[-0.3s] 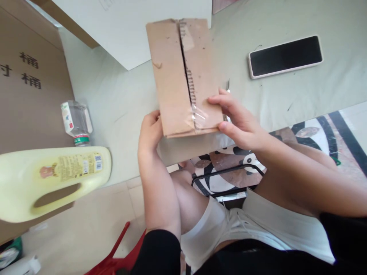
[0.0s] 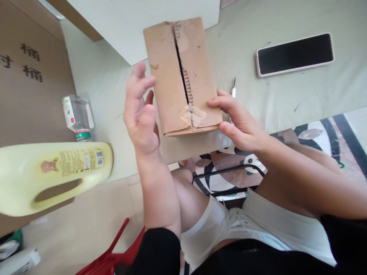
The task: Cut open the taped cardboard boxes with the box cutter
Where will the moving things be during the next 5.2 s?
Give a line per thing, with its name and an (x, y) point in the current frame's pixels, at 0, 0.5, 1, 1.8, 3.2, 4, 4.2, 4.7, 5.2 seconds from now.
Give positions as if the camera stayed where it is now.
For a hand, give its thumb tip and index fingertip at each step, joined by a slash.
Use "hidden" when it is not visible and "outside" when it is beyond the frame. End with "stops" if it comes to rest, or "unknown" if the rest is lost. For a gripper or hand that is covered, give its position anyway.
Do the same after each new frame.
small taped cardboard box: (182, 78) (182, 75) (185, 76) (172, 84) (162, 87) (164, 86) stops
left hand: (158, 105)/(156, 83) (199, 123)/(196, 106) (184, 103)/(186, 114) (171, 103)/(177, 104) (175, 127)/(171, 101) (167, 123)/(180, 101) (175, 119)/(178, 101) (168, 115)/(178, 102) (176, 115)/(175, 99)
right hand: (219, 129)/(203, 106) (219, 129)/(203, 105) (216, 129)/(202, 107) (208, 127)/(201, 105) (196, 107)/(189, 115) (192, 108)/(189, 115) stops

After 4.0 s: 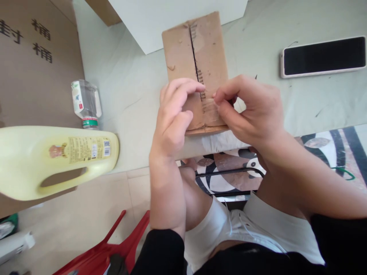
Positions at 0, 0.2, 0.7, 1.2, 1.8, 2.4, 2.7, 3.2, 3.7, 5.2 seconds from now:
small taped cardboard box: (195, 73) (195, 72) (195, 72) (196, 71) (196, 72) (196, 71) (196, 70) (196, 71) (196, 71) (207, 68)
white box cutter: (255, 79) (255, 79) (255, 79) (255, 79) (255, 79) (255, 79) (255, 79) hidden hidden (251, 107)
left hand: (195, 114)/(209, 91) (202, 111)/(205, 92) (195, 105)/(206, 92) (204, 106)/(202, 89) (202, 104)/(198, 87) (203, 102)/(198, 89) (202, 100)/(198, 93) (203, 99)/(196, 90) (199, 101)/(195, 89) (204, 101)/(196, 89)
right hand: (220, 101)/(215, 108) (220, 102)/(215, 108) (220, 102)/(213, 106) (218, 102)/(212, 105) (216, 103)/(213, 106) (217, 103)/(209, 109) (217, 105)/(211, 108) (222, 105)/(203, 113) (223, 106)/(198, 103) (250, 104)/(249, 96)

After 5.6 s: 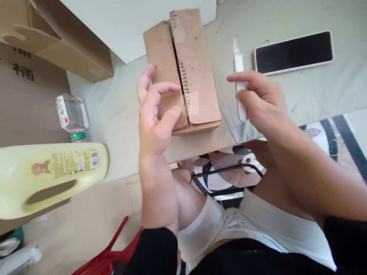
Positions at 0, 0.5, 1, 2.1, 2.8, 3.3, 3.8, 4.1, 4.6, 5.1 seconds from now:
small taped cardboard box: (182, 71) (185, 75) (186, 75) (183, 74) (183, 75) (184, 75) (185, 75) (178, 74) (164, 70) (165, 67)
white box cutter: (240, 82) (293, 79) (244, 140) (224, 148) (223, 150) (237, 171) (247, 95) (227, 92) (216, 109) (215, 110)
left hand: (179, 110)/(178, 93) (197, 135)/(184, 89) (201, 138)/(186, 84) (188, 112)/(180, 92) (189, 113)/(180, 92) (188, 113)/(180, 93) (208, 143)/(183, 86) (186, 118)/(165, 88) (115, 97)/(107, 88) (118, 109)/(110, 91)
right hand: (240, 96)/(226, 83) (262, 98)/(263, 79) (232, 126)/(211, 118) (211, 132)/(204, 127) (208, 135)/(203, 128) (217, 140)/(209, 138) (236, 107)/(234, 67) (233, 107)/(221, 95) (223, 112)/(217, 102) (222, 112)/(216, 103)

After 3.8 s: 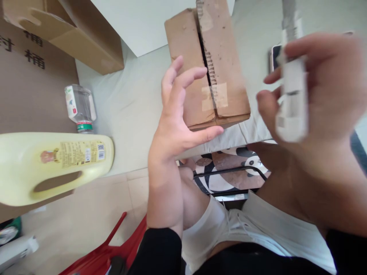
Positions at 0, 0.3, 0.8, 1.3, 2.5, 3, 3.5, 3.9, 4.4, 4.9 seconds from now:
small taped cardboard box: (208, 65) (200, 64) (183, 60) (184, 57) (183, 54) (186, 35) (189, 44) (191, 41) (193, 29) (193, 34)
white box cutter: hidden (246, 87) (231, 105) (229, 106) (235, 107) stops
left hand: (226, 137)/(205, 76) (204, 111)/(184, 78) (133, 84)/(123, 76) (132, 98)/(126, 78) (172, 109)/(132, 55) (230, 98)/(227, 60) (212, 101)/(198, 69) (226, 97)/(211, 51) (228, 99)/(217, 44) (222, 97)/(212, 65)
right hand: (261, 101)/(263, 57) (248, 105)/(235, 92) (235, 109)/(229, 100) (234, 110)/(228, 100) (237, 104)/(234, 78) (227, 110)/(230, 77) (221, 120)/(215, 82) (220, 123)/(215, 85) (218, 126)/(218, 84) (219, 127)/(216, 85)

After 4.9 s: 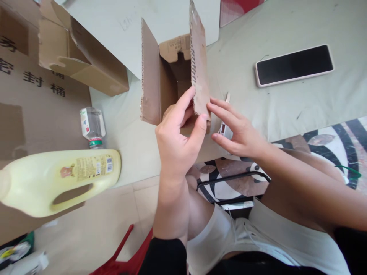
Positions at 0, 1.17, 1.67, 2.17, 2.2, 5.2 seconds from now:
small taped cardboard box: (177, 75) (162, 80) (152, 94) (155, 95) (155, 95) (212, 129)
left hand: (206, 117)/(196, 92) (137, 122)/(141, 122) (125, 122)/(123, 117) (127, 125)/(131, 107) (128, 125)/(132, 105) (145, 122)/(173, 118)
right hand: (211, 139)/(204, 105) (216, 126)/(211, 102) (215, 127)/(209, 111) (215, 127)/(206, 112) (216, 126)/(205, 113) (250, 76)/(257, 100)

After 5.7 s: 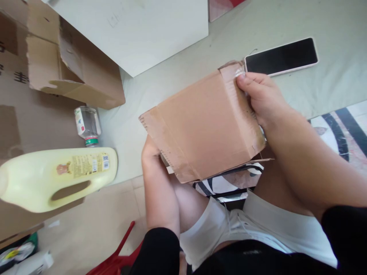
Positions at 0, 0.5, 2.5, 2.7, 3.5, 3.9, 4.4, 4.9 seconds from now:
open brown cardboard box: (73, 63) (73, 63) (73, 63) (73, 63) (25, 115) (33, 106) (124, 138) (129, 105)

